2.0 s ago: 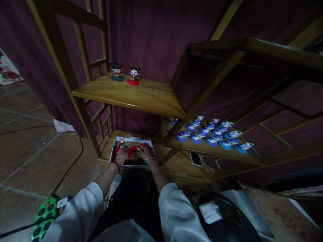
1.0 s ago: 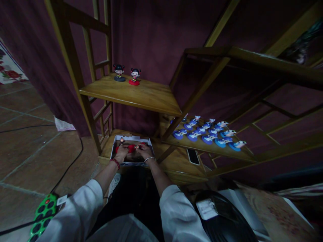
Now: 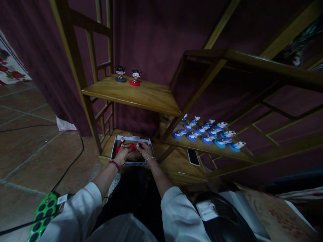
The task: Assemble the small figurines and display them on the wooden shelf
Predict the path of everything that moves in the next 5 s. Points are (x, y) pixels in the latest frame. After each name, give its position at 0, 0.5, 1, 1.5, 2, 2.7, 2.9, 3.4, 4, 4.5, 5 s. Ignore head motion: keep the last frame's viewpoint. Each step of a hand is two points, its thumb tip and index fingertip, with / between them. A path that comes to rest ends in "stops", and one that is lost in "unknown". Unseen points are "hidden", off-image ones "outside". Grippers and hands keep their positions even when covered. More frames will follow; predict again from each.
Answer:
right hand: (137, 147)/(137, 143) (138, 147)/(137, 143) (137, 146)/(137, 142) (137, 146)/(135, 143) (136, 148)/(135, 146) (135, 149)/(133, 147) (134, 150)/(132, 148) (135, 151)/(133, 149) (136, 149)/(134, 140) (136, 147)/(135, 142) (135, 147)/(134, 145)

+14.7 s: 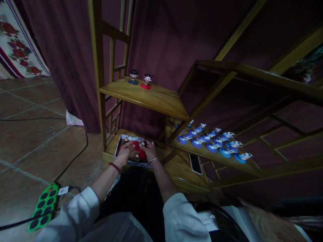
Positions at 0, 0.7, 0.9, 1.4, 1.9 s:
right hand: (140, 145)/(141, 141) (139, 146)/(138, 143) (139, 147)/(138, 144) (138, 148)/(136, 145) (139, 149)/(136, 147)

